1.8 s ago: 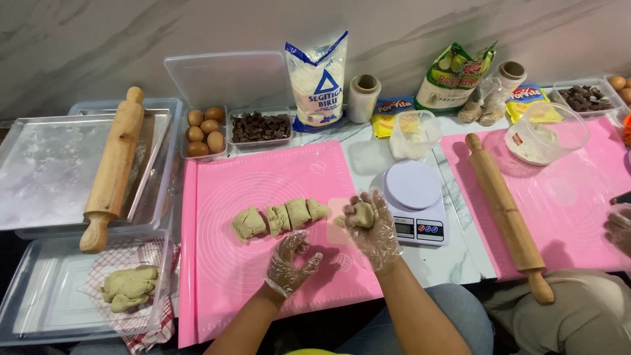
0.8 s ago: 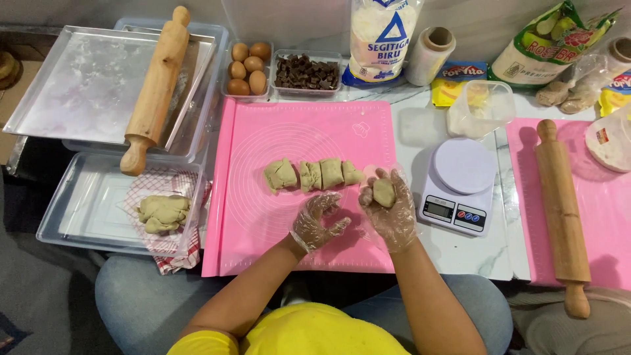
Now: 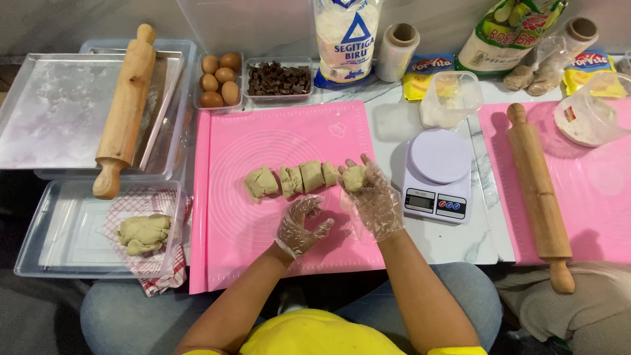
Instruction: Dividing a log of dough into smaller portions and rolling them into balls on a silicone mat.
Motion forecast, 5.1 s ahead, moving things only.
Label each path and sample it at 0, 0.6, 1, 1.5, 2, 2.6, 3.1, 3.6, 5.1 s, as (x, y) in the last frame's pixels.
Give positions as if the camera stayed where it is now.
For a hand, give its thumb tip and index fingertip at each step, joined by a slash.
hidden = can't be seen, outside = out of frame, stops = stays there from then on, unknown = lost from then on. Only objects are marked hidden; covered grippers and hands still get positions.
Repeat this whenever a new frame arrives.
small pale dough ball: (354, 178) (373, 202) (366, 170) (374, 191) (379, 188) (367, 180) (363, 183) (372, 189) (297, 206)
left hand: (334, 226)/(322, 202) (327, 229)/(327, 208) (330, 218)/(320, 196) (332, 228)/(320, 200) (337, 224)/(317, 194) (336, 222)/(321, 198) (358, 223)/(361, 199) (364, 232)/(374, 228) (299, 195)/(298, 190)
right hand: (375, 171)/(364, 156) (394, 166)/(384, 197) (381, 166)/(376, 151) (376, 167)/(378, 165) (396, 160)/(379, 176) (362, 175)/(371, 172) (386, 169)/(368, 167) (403, 168)/(385, 154) (394, 166)/(374, 157)

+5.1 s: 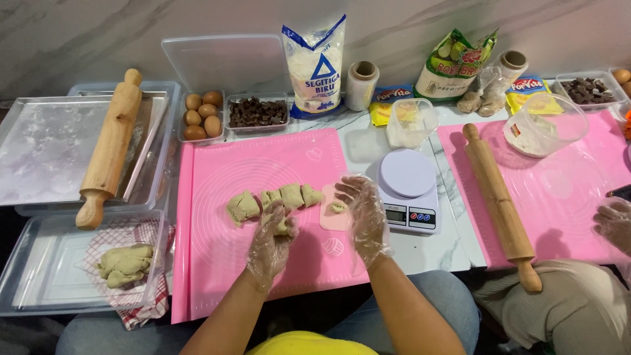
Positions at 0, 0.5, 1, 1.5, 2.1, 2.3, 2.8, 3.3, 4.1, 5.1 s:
small pale dough ball: (281, 226) (285, 222) (276, 225) (261, 224) (257, 226) (255, 234) (268, 217) (260, 234) (257, 232) (258, 229)
left hand: (282, 215)/(281, 211) (275, 209)/(287, 199) (265, 212)/(273, 204) (241, 210)/(258, 214) (241, 209)/(247, 200) (238, 209)/(245, 230) (252, 209)/(265, 192) (242, 210)/(252, 221) (242, 209)/(251, 220) (241, 210)/(252, 215)
right hand: (366, 181)/(348, 175) (346, 186)/(338, 188) (349, 186)/(341, 188) (349, 186)/(340, 188) (347, 186)/(337, 189) (347, 186)/(336, 189) (348, 186)/(336, 191) (346, 186)/(335, 190) (344, 188)/(334, 192) (342, 190)/(331, 193)

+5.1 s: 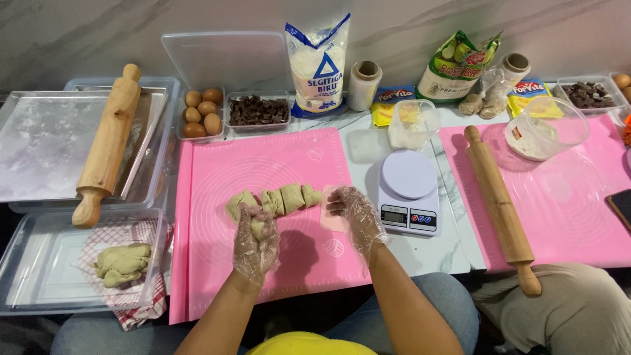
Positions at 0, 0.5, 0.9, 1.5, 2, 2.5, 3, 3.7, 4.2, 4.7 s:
small pale dough ball: (258, 229) (260, 212) (255, 224) (257, 209) (250, 231) (252, 210) (251, 230) (256, 227) (261, 213) (255, 228)
left hand: (242, 209)/(252, 214) (246, 206)/(259, 191) (243, 210)/(251, 208) (242, 204)/(255, 189) (229, 208)/(242, 221) (238, 206)/(251, 190) (239, 205)/(248, 218) (237, 210)/(246, 205) (245, 209)/(255, 191) (241, 209)/(250, 212)

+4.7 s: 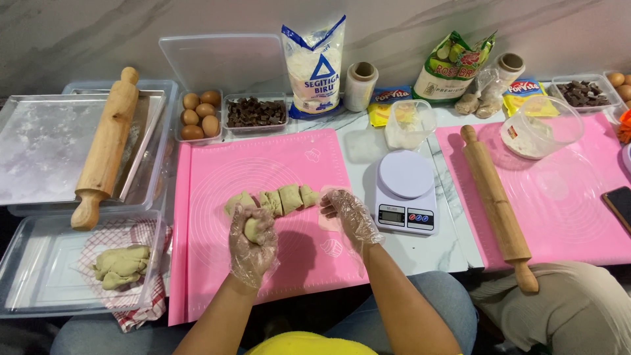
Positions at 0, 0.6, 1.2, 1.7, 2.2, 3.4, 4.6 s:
small pale dough ball: (253, 230) (259, 218) (257, 231) (262, 227) (259, 223) (256, 223) (261, 242)
left hand: (240, 211)/(248, 214) (244, 208)/(258, 192) (235, 210)/(254, 221) (244, 212)/(259, 199) (238, 211)/(256, 209) (241, 211)/(256, 194) (255, 224)/(256, 227)

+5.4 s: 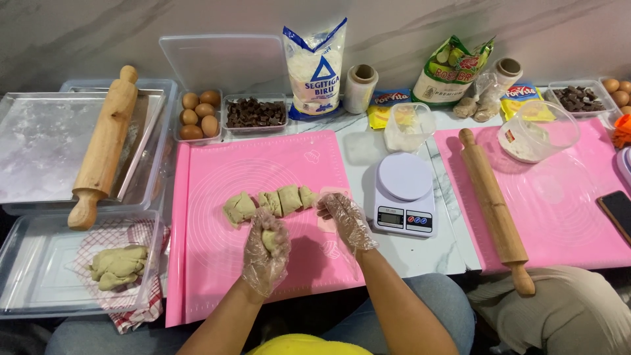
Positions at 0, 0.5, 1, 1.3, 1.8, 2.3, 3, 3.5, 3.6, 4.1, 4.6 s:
small pale dough ball: (269, 240) (313, 245) (311, 237) (318, 229) (331, 216) hidden hidden hidden hidden hidden hidden
left hand: (256, 223)/(265, 224) (298, 223)/(316, 232) (296, 218)/(308, 198) (303, 233)/(308, 208) (304, 283)/(300, 267) (285, 295)/(294, 275) (286, 295)/(296, 266) (282, 293)/(293, 264) (282, 292)/(295, 266) (279, 289)/(294, 271) (282, 286)/(294, 265)
right hand: (328, 198)/(320, 203) (305, 225)/(299, 202) (307, 215)/(297, 218) (304, 234)/(300, 220) (319, 212)/(318, 207) (292, 227)/(296, 200) (269, 251)/(271, 219) (264, 248)/(266, 214) (279, 244)/(277, 215) (309, 238)/(310, 229) (290, 232)/(295, 211)

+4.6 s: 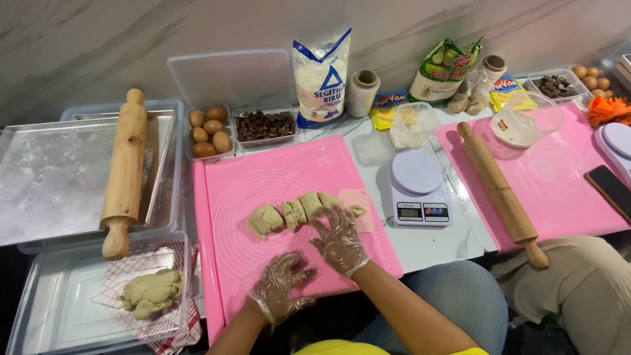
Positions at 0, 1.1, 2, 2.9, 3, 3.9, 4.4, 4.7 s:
left hand: (311, 292)/(318, 271) (313, 294)/(320, 273) (305, 293)/(318, 269) (315, 285)/(308, 257) (312, 293)/(316, 264) (308, 291)/(320, 271) (311, 295)/(318, 273) (315, 277)/(313, 268)
right hand: (309, 238)/(310, 218) (315, 239)/(320, 228) (303, 241)/(300, 235) (316, 235)/(318, 207) (311, 247)/(312, 218) (314, 228)/(316, 201) (309, 232)/(310, 204) (293, 259)/(296, 225)

